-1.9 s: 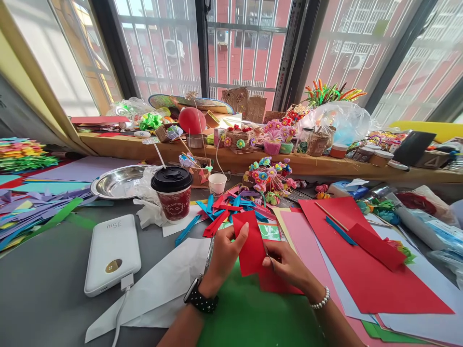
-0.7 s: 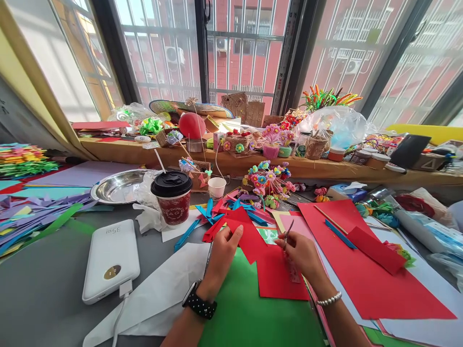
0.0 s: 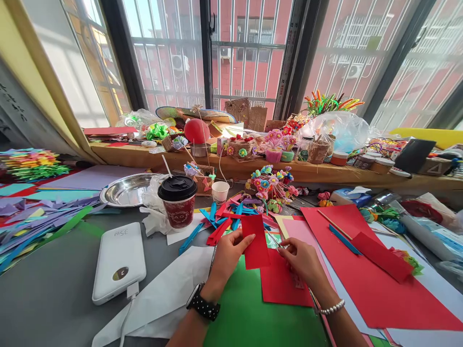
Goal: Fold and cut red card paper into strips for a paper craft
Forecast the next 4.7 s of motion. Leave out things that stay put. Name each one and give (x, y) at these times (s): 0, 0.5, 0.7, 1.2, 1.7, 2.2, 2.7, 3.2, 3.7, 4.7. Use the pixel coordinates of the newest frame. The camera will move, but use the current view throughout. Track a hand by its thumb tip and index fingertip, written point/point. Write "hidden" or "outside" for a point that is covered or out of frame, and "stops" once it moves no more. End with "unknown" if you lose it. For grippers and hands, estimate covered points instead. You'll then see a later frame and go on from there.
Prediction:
small red card paper rectangle: (255, 241) (260, 248) (265, 246) (259, 241) (252, 246) (261, 246) (265, 242) (263, 244) (259, 234) (259, 241)
small silver scissors: (277, 243) hidden hidden hidden hidden hidden hidden hidden (266, 238) (266, 238)
left hand: (255, 236)/(252, 244) (259, 239)/(253, 255) (259, 241)/(262, 246) (262, 241)/(268, 246) (257, 236)/(257, 230) (263, 242)/(268, 237) (257, 242)/(253, 236) (258, 239)/(254, 235) (258, 238)/(259, 236) (260, 237)/(260, 231)
right hand: (280, 248)/(280, 249) (273, 244)/(269, 248) (271, 243)/(269, 248) (268, 252)/(260, 231) (266, 253)/(259, 233) (272, 242)/(265, 236) (282, 238)/(279, 237) (279, 243)/(271, 237) (276, 249)/(265, 237) (264, 253)/(263, 238)

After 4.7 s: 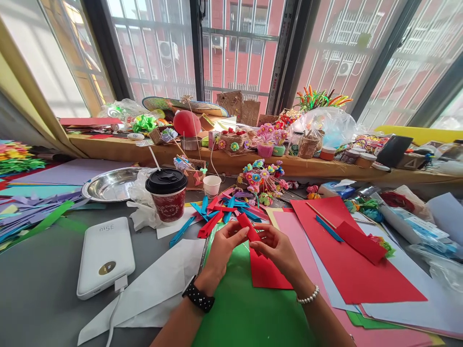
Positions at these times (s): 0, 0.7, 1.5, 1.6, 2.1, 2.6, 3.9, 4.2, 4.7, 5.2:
small red card paper rectangle: (249, 231) (251, 236) (260, 260) (260, 261) (261, 263) (257, 254) (252, 242) (250, 239) (250, 235) (252, 243)
left hand: (249, 228)/(250, 223) (252, 230)/(253, 230) (259, 244)/(261, 251) (259, 244)/(260, 251) (260, 245)/(260, 251) (257, 238)/(256, 241) (251, 233)/(250, 236) (248, 229)/(245, 233) (242, 227)/(241, 225) (250, 242)/(252, 242)
right hand: (253, 243)/(253, 229) (250, 244)/(246, 245) (258, 235)/(253, 239) (258, 236)/(253, 240) (258, 236)/(254, 241) (257, 236)/(253, 238) (253, 242)/(255, 252) (252, 243)/(254, 251) (260, 235)/(257, 244) (259, 241)/(251, 244)

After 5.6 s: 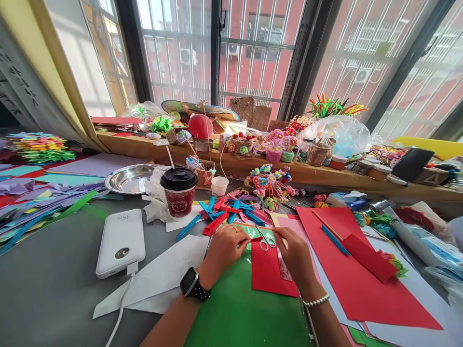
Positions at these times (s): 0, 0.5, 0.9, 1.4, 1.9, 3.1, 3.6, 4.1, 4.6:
left hand: (250, 241)/(251, 243) (247, 238)/(247, 239) (249, 240)/(251, 242) (242, 234)/(244, 236) (247, 239)/(247, 241) (249, 240)/(251, 243) (248, 241)/(250, 244) (237, 231)/(241, 233) (250, 241)/(254, 242)
right hand: (272, 236)/(267, 232) (266, 239)/(263, 245) (260, 243)/(255, 245) (272, 236)/(269, 239) (263, 241)/(258, 244) (268, 239)/(262, 240) (269, 238)/(264, 233) (271, 237)/(267, 240) (261, 242)/(254, 244)

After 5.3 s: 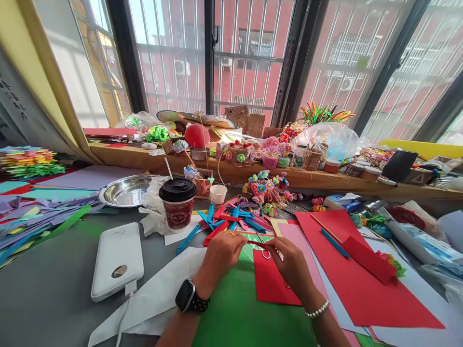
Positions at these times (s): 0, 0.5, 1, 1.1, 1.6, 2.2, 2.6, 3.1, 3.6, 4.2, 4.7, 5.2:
small red card paper rectangle: (256, 244) (254, 242) (248, 240) (253, 251) (259, 254) (254, 247) (248, 242) (254, 242) (248, 245) (257, 257) (257, 265) (258, 264)
left hand: (244, 243)/(247, 244) (255, 242)/(255, 249) (247, 238)/(247, 248) (253, 247)/(250, 259) (263, 264)/(261, 275) (255, 245)/(252, 253) (251, 242)/(247, 250) (239, 228)/(240, 234) (253, 241)/(253, 242) (258, 248)/(260, 248) (259, 245)/(257, 255) (256, 241)/(247, 256)
right hand: (267, 248)/(264, 251) (265, 246)/(261, 254) (264, 252)/(261, 258) (265, 249)/(262, 254) (267, 246)/(268, 254) (262, 253)/(261, 263) (274, 242)/(269, 242) (264, 248)/(266, 259) (255, 258)/(256, 261) (266, 245)/(265, 250) (269, 248)/(261, 240) (268, 254)/(257, 239)

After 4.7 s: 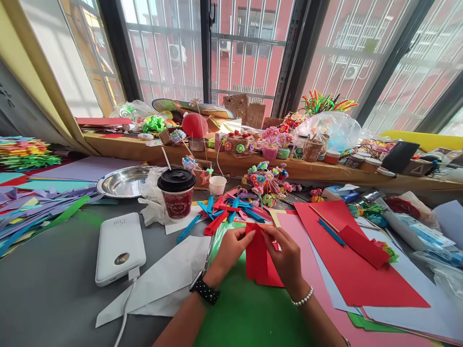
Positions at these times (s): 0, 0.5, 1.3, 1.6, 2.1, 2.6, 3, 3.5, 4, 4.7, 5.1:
small red card paper rectangle: (256, 251) (257, 250) (256, 262) (254, 260) (252, 266) (247, 259) (248, 271) (250, 218) (251, 219) (260, 221) (260, 218)
left hand: (258, 232)/(256, 242) (254, 229)/(246, 243) (262, 241)/(263, 248) (263, 242)/(257, 252) (262, 246)/(258, 255) (258, 239)/(255, 246) (264, 252)/(263, 258) (258, 232)/(258, 230) (254, 228)/(253, 232) (258, 237)/(251, 225) (260, 237)/(251, 223)
right hand: (267, 235)/(259, 228) (267, 240)/(255, 227) (264, 234)/(259, 239) (263, 233)/(260, 239) (261, 236)/(265, 250) (260, 238)/(264, 250) (263, 242)/(268, 254) (266, 230)/(262, 235) (262, 234)/(261, 242) (264, 242)/(259, 240) (264, 233)/(263, 237)

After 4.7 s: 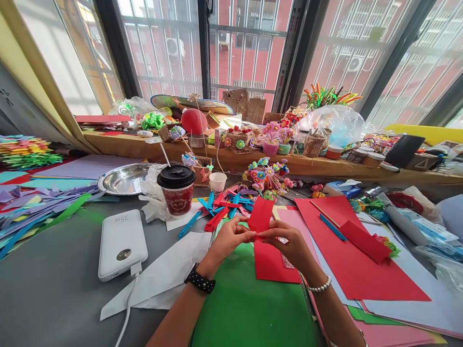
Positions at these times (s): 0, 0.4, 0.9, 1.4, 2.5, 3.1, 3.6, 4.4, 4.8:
small red card paper rectangle: (260, 217) (261, 214) (256, 217) (255, 214) (246, 217) (247, 223) (242, 219) stops
left hand: (258, 233)/(251, 221) (260, 232)/(252, 219) (263, 239)/(254, 218) (263, 236)/(256, 218) (260, 231)/(252, 224) (261, 233)/(256, 227) (256, 230)/(248, 235) (255, 231)/(256, 233) (256, 232)/(254, 236)
right hand: (265, 238)/(259, 236) (265, 229)/(263, 233) (262, 232)/(262, 231) (263, 228)/(260, 236) (262, 229)/(262, 240) (262, 229)/(264, 244) (261, 229)/(262, 245) (262, 232)/(260, 243) (260, 233)/(262, 246)

